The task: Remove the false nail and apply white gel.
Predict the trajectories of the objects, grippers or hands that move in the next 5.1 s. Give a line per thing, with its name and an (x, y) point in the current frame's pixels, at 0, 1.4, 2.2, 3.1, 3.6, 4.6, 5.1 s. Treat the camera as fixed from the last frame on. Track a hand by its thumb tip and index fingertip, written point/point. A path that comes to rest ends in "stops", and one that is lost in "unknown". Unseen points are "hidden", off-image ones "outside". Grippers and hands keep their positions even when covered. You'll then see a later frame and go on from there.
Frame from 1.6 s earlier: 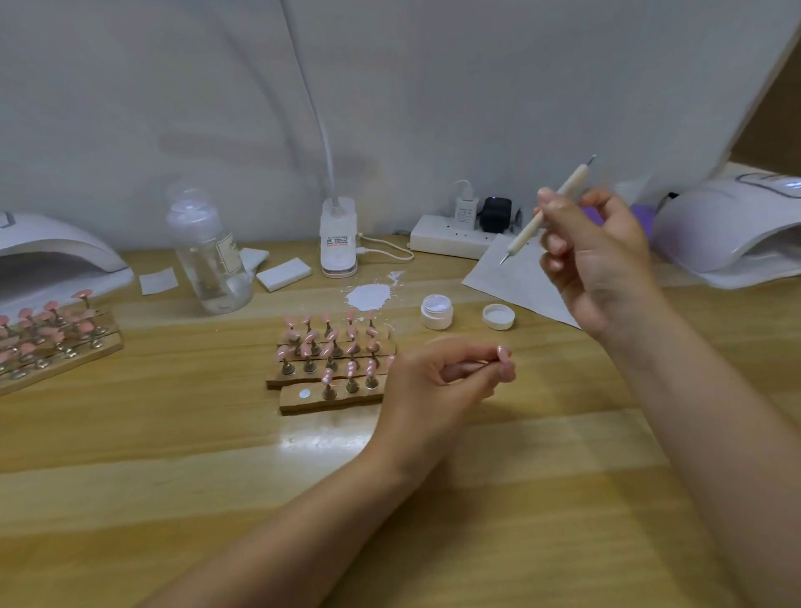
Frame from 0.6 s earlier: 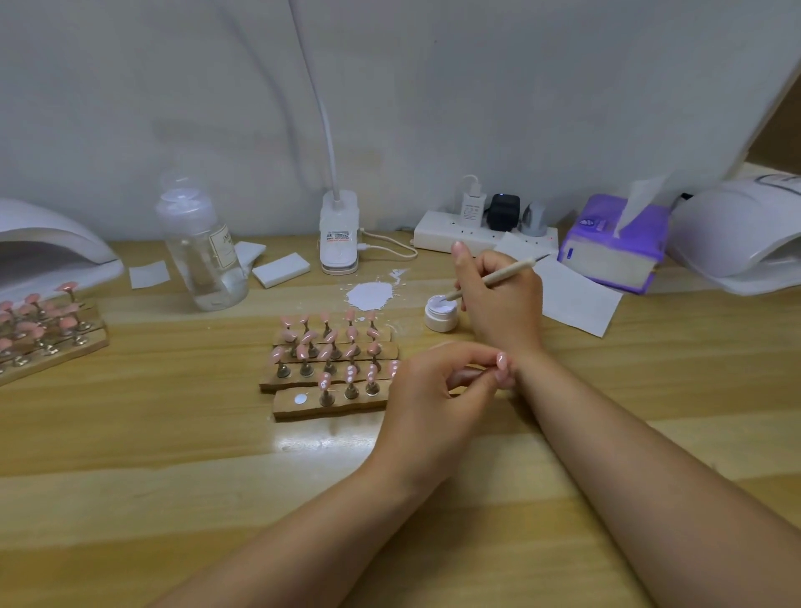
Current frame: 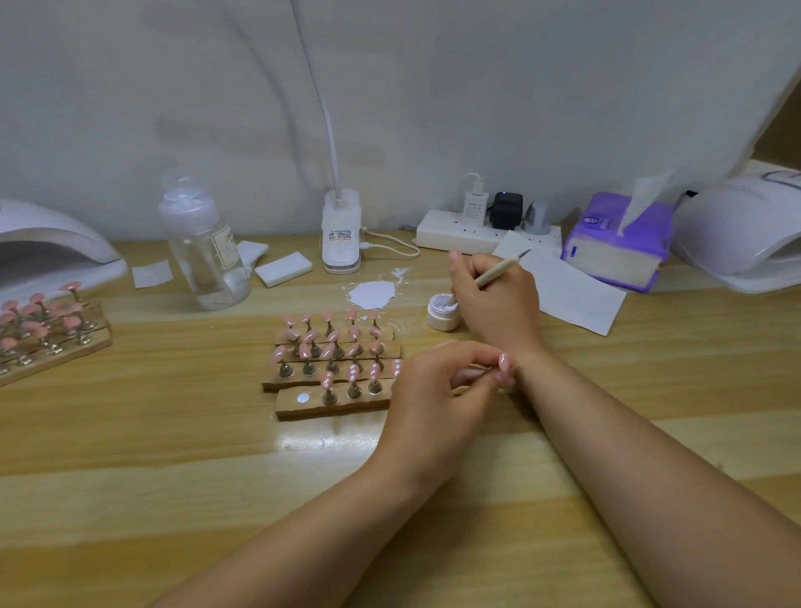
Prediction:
cream dotting tool: (489, 276) (622, 331) (608, 327) (607, 327) (606, 328) (638, 334) (576, 262)
pink false nail with white dots on a metal peg: (503, 364) (510, 374) (509, 379) (509, 379) (510, 380) (511, 376) (516, 366)
left hand: (508, 365)/(526, 367) (513, 379)/(540, 379) (511, 378)/(535, 382) (505, 376)/(533, 381) (507, 378)/(535, 388) (514, 375)/(526, 378) (516, 369)/(530, 374)
right hand: (454, 247)/(470, 299) (498, 304)/(548, 354) (501, 335)/(543, 359) (502, 333)/(542, 360) (502, 338)/(543, 359) (529, 277)/(537, 338) (495, 223)/(503, 254)

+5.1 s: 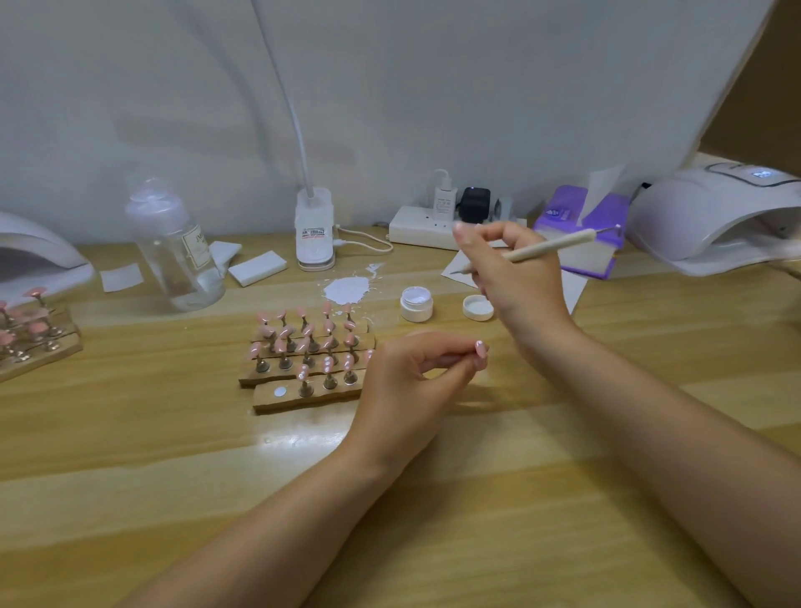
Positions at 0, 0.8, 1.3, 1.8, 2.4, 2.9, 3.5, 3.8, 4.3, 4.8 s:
cream dotting tool: (532, 251) (455, 258) (449, 263) (536, 278) (573, 322) (566, 321) stops
left hand: (481, 353)/(493, 357) (475, 346)/(484, 339) (476, 348)/(485, 342) (475, 356)/(485, 351) (472, 364)/(488, 359) stops
right hand: (458, 216)/(465, 246) (401, 245)/(428, 283) (398, 253)/(426, 290) (447, 257)/(464, 284) (466, 306)/(516, 343) (470, 329)/(503, 351) stops

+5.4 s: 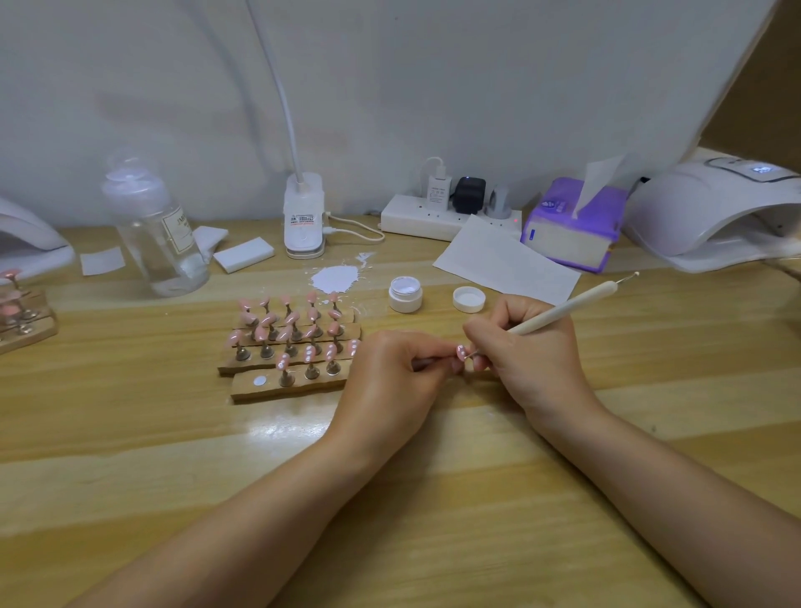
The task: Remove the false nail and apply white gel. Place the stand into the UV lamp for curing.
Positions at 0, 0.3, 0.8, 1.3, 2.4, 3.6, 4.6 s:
cream dotting tool: (553, 313) (553, 314) (553, 314) (552, 313) (553, 314) (479, 353) (392, 345)
pink false nail with white dots on a metal peg: (462, 352) (461, 352) (461, 353) (461, 352) (462, 352) (231, 319) (245, 369)
left hand: (458, 357)/(479, 353) (457, 356)/(478, 353) (457, 357)/(476, 356) (457, 356)/(478, 353) (457, 357)/(476, 352) (253, 332)/(262, 312) (259, 393)/(249, 370)
right hand: (462, 328)/(489, 347) (461, 327)/(485, 348) (462, 328)/(487, 347) (463, 328)/(486, 348) (462, 328)/(487, 348) (426, 336)/(426, 315) (393, 324)/(361, 305)

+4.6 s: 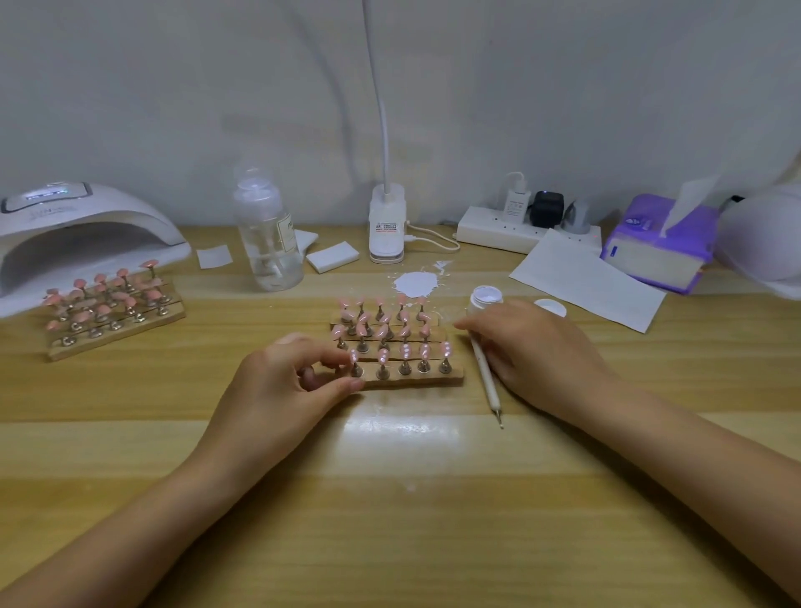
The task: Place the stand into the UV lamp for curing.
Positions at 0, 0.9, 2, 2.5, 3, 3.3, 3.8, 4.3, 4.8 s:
pink false nail with white dots on a metal peg: (354, 361) (397, 341) outside hidden hidden hidden hidden hidden hidden
wooden stand with white-dotted nails: (400, 376) (456, 354) outside hidden hidden hidden hidden hidden hidden
left hand: (363, 384)/(360, 362) (412, 370)/(402, 333) (758, 280)/outside (762, 292)/(798, 289) (773, 290)/(798, 287) (766, 291)/outside (767, 287)/(800, 288) outside (389, 260)/(408, 240)
right hand: (479, 331)/(448, 311) (513, 371)/(500, 333) outside unknown

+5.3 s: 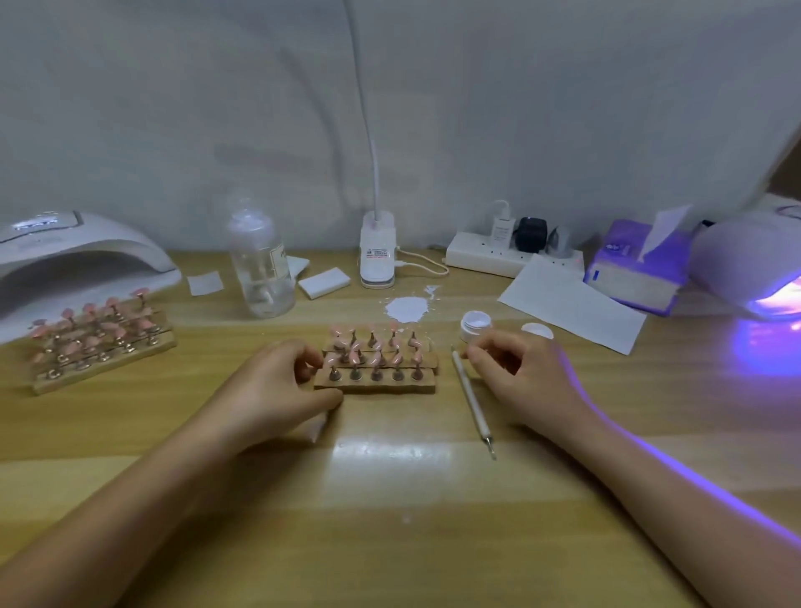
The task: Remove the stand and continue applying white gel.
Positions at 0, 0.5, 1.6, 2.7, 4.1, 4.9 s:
cream dotting tool: (472, 400) (479, 399) (643, 279) (643, 289) (618, 366) (602, 368)
wooden stand with pink nails: (376, 380) (389, 392) (539, 394) (547, 392) (516, 380) (516, 380)
pink false nail on a metal peg: (333, 365) (344, 381) (498, 373) (504, 378) (492, 374) (500, 391)
left hand: (341, 387)/(326, 363) (358, 407)/(340, 392) (516, 375)/(495, 359) (507, 382)/(509, 385) (489, 379)/(508, 383) (496, 396)/(517, 393)
right hand: (467, 348)/(467, 369) (458, 376)/(496, 400) (592, 244)/(599, 268) (585, 252)/(583, 268) (548, 322)/(547, 379) (513, 359)/(553, 373)

